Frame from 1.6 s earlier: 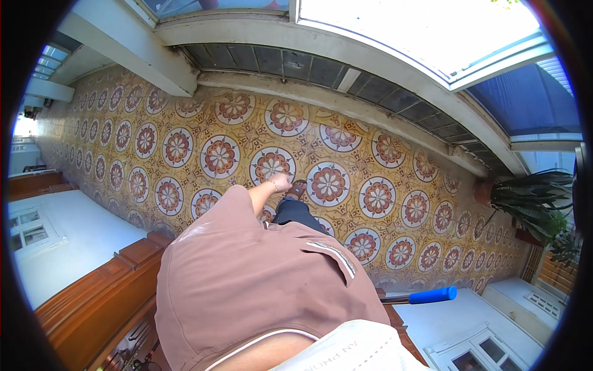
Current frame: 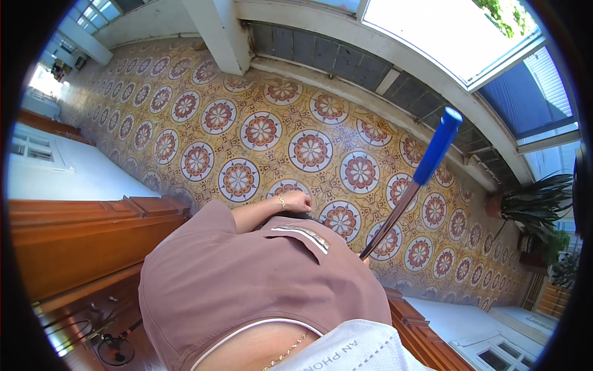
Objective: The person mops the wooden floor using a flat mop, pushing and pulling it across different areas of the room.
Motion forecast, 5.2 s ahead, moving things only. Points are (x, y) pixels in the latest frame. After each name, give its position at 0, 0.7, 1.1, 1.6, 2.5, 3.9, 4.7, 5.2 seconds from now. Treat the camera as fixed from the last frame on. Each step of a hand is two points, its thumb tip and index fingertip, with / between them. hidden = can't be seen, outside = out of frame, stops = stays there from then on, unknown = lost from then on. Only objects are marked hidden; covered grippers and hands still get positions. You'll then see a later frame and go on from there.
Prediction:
flat mop with blue grip and blue head: hidden (297, 269) (286, 308) outside outside outside outside outside
left hand: (310, 212)/(309, 208) (96, 265)/(103, 190) (156, 361)/(115, 316) outside outside outside unknown

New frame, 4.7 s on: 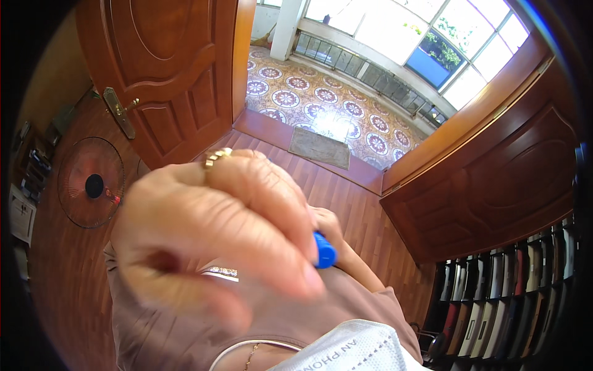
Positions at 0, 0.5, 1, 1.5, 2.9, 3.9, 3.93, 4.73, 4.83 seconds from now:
flat mop with blue grip and blue head: (324, 249) (340, 211) (355, 205) (354, 201) (349, 226) (312, 199) (313, 199) (275, 270) (263, 288)
left hand: (258, 339)/(291, 299) outside (173, 334)/(182, 319) (146, 321)/(151, 310) (341, 234)/(352, 223) (303, 204)/(300, 200) (304, 203)/(301, 200) (278, 257)/(268, 258) (268, 270)/(258, 273)
right hand: (286, 242)/(297, 234) (415, 234)/(449, 234) (443, 231)/(446, 229) (443, 227)/(448, 226) (425, 271)/(419, 261) (364, 232)/(367, 233) (366, 230)/(369, 231) (384, 291)/(368, 273) (373, 312)/(355, 291)

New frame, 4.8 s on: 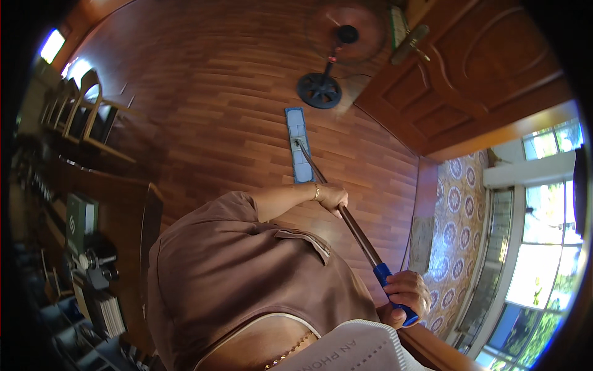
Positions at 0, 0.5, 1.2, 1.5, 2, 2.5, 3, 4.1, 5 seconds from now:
flat mop with blue grip and blue head: (344, 211) (234, 182) (273, 228) (366, 269) (409, 308) (403, 315) (324, 284) (215, 271) (297, 298)
left hand: (338, 217)/(333, 206) (250, 189)/(241, 183) (279, 222)/(270, 219) (351, 258)/(348, 251) (390, 297)/(395, 290) (381, 304)/(381, 293) (329, 274)/(324, 265) (232, 252)/(227, 252) (269, 299)/(275, 276)
right hand: (394, 317)/(395, 295) (277, 237)/(284, 233) (352, 295)/(352, 294) (410, 366)/(412, 357) (402, 358)/(405, 360) outside outside (268, 316)/(276, 311) (276, 319)/(288, 302)

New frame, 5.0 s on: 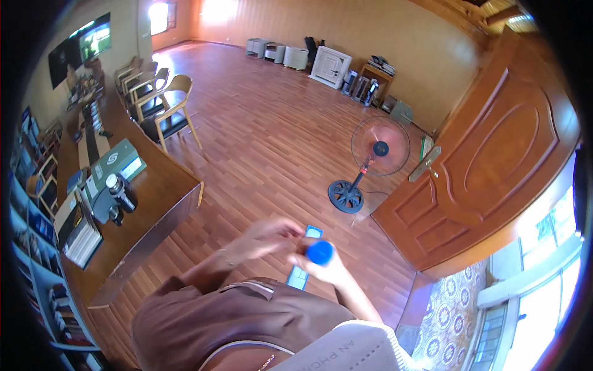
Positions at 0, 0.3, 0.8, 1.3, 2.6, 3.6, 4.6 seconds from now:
flat mop with blue grip and blue head: (310, 252) (264, 264) (299, 275) (375, 324) outside (331, 329) outside
left hand: (288, 250)/(300, 236) (233, 261)/(226, 248) (260, 282)/(257, 271) (383, 317)/(378, 312) (394, 363)/(397, 361) outside outside/(351, 366)
right hand: (287, 265)/(299, 262) (261, 267)/(267, 264) (285, 274)/(288, 273) (352, 319)/(353, 315) outside (315, 318)/(317, 316) outside

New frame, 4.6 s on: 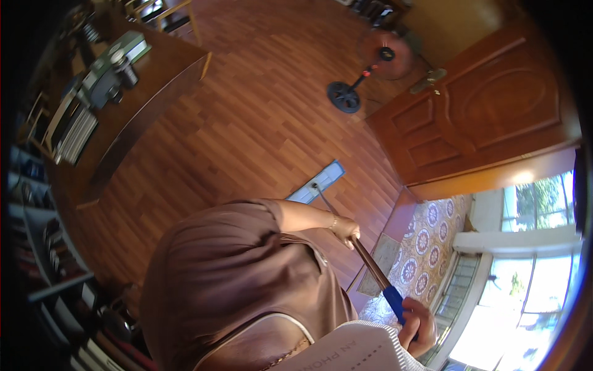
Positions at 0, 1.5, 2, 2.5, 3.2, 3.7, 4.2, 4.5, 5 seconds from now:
flat mop with blue grip and blue head: (356, 242) (150, 221) (147, 248) (170, 196) (362, 252) (369, 317) (350, 286) (294, 223) (202, 189)
left hand: (351, 252)/(348, 242) (168, 213)/(164, 216) (161, 244)/(159, 249) (188, 189)/(179, 195) (340, 251)/(342, 246) (347, 315)/(349, 312) (331, 287)/(330, 281) (282, 229)/(281, 226) (198, 191)/(193, 191)
right hand: (411, 312)/(408, 314) (180, 237)/(184, 226) (170, 237)/(177, 235) (208, 221)/(219, 221) (394, 338)/(394, 339) outside outside (381, 315)/(377, 307) (247, 222)/(252, 226)

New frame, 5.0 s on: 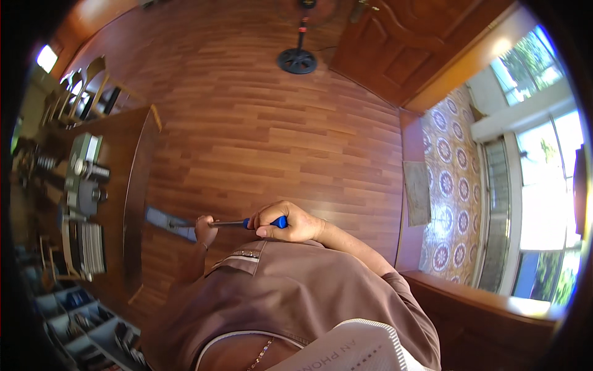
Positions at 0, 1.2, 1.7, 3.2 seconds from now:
flat mop with blue grip and blue head: (215, 224) (410, 249) (414, 205) (247, 113)
left hand: (216, 224)/(212, 227) (394, 260)/(397, 258) (400, 217)/(400, 215) (246, 129)/(241, 129)
right hand: (262, 234)/(269, 235) (432, 319)/(429, 317) (448, 254)/(436, 261) (292, 105)/(296, 108)

